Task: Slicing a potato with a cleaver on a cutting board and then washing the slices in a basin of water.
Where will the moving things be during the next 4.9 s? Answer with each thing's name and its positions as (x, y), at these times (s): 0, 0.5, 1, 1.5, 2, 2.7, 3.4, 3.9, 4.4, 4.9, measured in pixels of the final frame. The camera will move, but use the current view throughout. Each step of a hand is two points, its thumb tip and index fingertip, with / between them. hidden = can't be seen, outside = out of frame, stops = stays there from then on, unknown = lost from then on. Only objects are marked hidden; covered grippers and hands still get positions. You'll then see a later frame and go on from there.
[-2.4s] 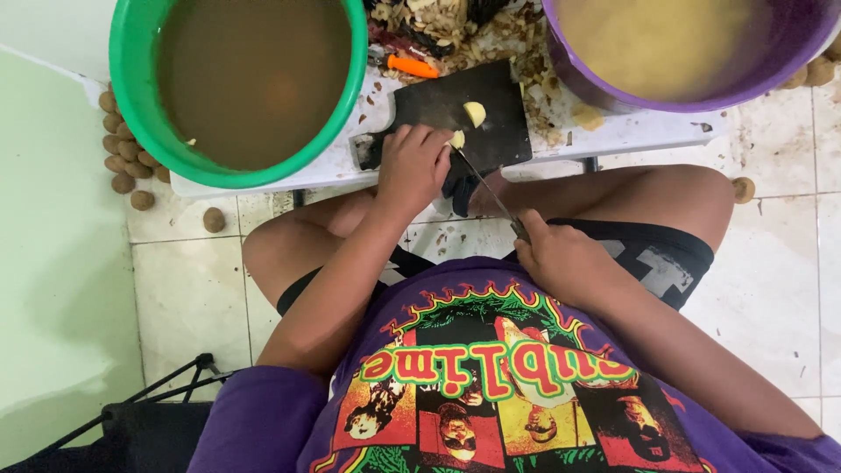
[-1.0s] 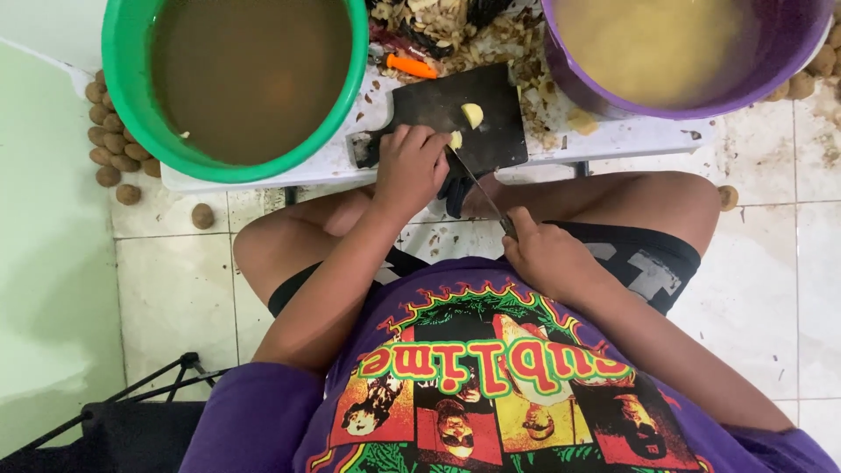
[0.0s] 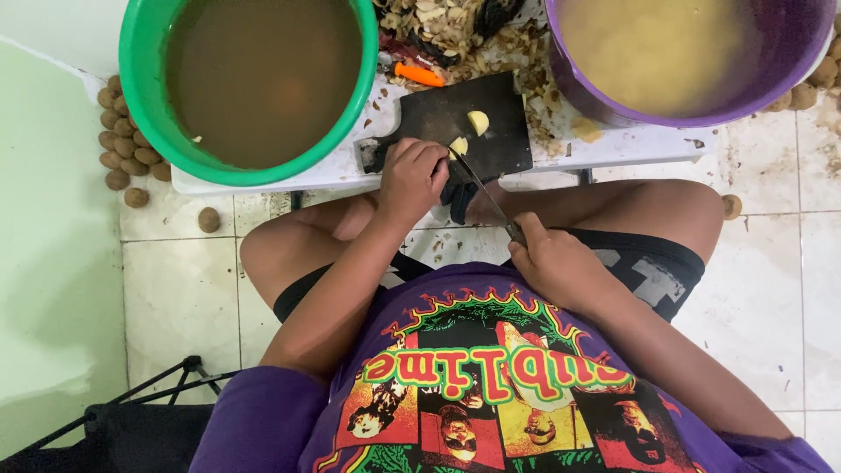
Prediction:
cleaver with dark handle: (488, 196) (486, 198) (493, 202) (505, 201) (490, 199) (486, 199) (494, 201) (486, 197) (483, 196) (495, 204)
right hand: (514, 248)/(520, 227) (510, 247)/(515, 228) (519, 252)/(529, 236) (537, 254)/(543, 235) (517, 248)/(522, 227) (512, 248)/(520, 230) (522, 254)/(530, 237) (509, 248)/(519, 230) (510, 249)/(518, 236) (526, 254)/(535, 248)

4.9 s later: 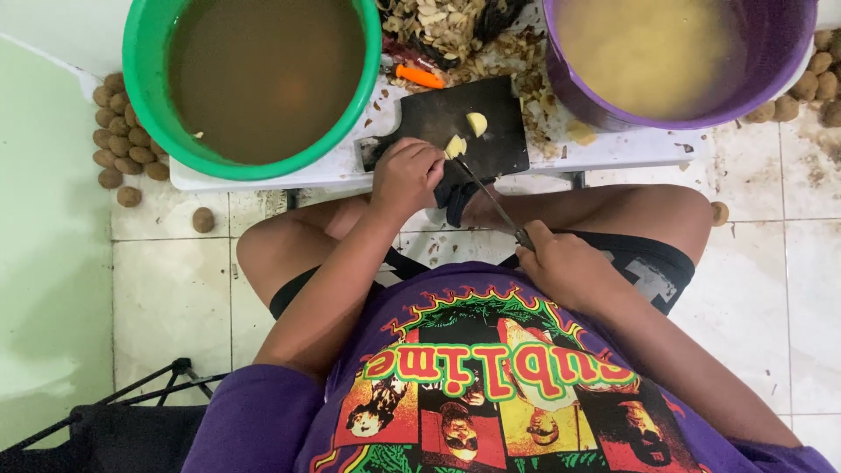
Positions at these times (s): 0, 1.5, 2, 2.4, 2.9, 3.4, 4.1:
right hand: (524, 251)/(533, 246) (511, 252)/(524, 244) (503, 248)/(513, 240) (506, 245)/(515, 238) (500, 245)/(509, 235) (500, 246)/(509, 236) (507, 248)/(515, 239)

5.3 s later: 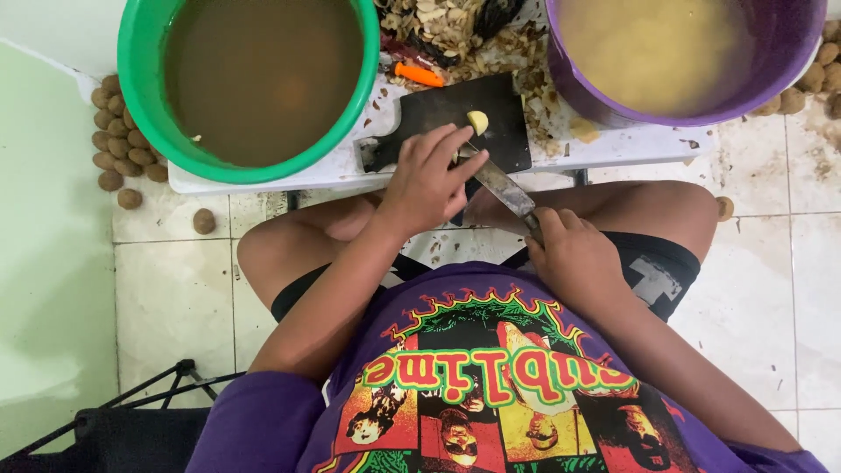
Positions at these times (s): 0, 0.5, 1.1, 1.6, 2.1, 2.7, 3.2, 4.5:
cleaver with dark handle: (506, 191) (522, 198) (497, 188) (484, 189) (485, 191) (484, 194) (485, 192) (560, 147)
left hand: (459, 180)/(486, 153) (453, 174)/(453, 125) (451, 160)/(452, 122) (447, 157)/(452, 122) (435, 163)/(443, 141) (438, 169)/(446, 151) (438, 167)/(439, 150) (479, 141)/(482, 103)
right hand: (530, 243)/(542, 217) (551, 257)/(561, 227) (522, 226)/(511, 220) (508, 218)/(498, 211) (503, 233)/(515, 208) (503, 237)/(515, 213) (506, 232)/(514, 211) (568, 204)/(562, 186)

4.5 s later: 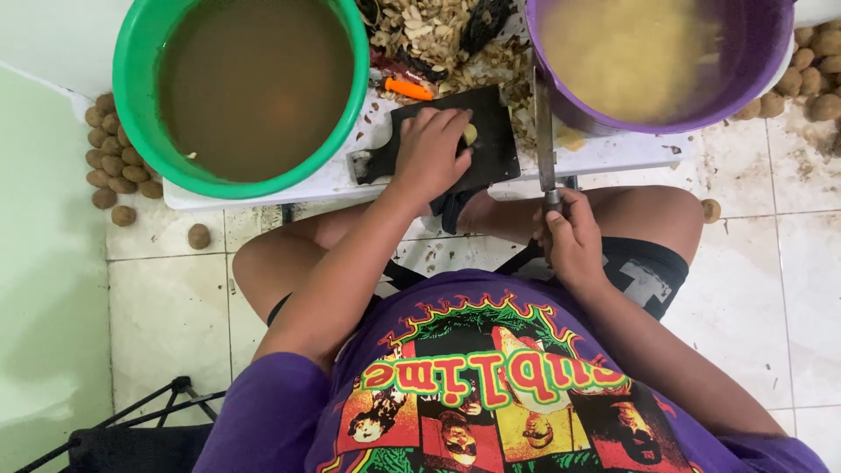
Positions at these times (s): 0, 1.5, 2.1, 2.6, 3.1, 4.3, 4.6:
cleaver with dark handle: (547, 155) (479, 184) (475, 177) (481, 189) (483, 197) stops
peeled potato chunk: (469, 134) hidden (458, 159) (459, 156) (460, 153) (456, 160) (456, 161)
left hand: (469, 151)/(470, 115) (457, 161)/(456, 156) (454, 164)/(454, 157) (459, 162)/(456, 157) (460, 162)/(459, 151) (452, 161)/(452, 152) (451, 162)/(452, 153)
right hand: (557, 210)/(551, 193) (495, 228)/(501, 203) (495, 224)/(499, 201) (502, 241)/(507, 218) (499, 242)/(504, 221) (511, 247)/(515, 225) (511, 247)/(515, 227)

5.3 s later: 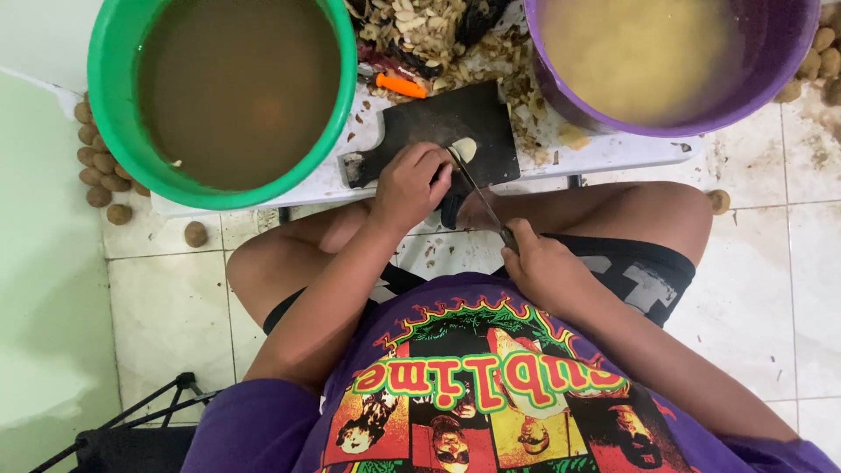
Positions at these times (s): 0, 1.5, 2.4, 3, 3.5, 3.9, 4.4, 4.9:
left hand: (451, 165)/(447, 159) (465, 134)/(467, 140) (443, 146)/(443, 135) (444, 169)/(441, 161) (442, 169)/(441, 160) (443, 169)/(443, 161) (445, 162)/(443, 151) (456, 144)/(457, 146)

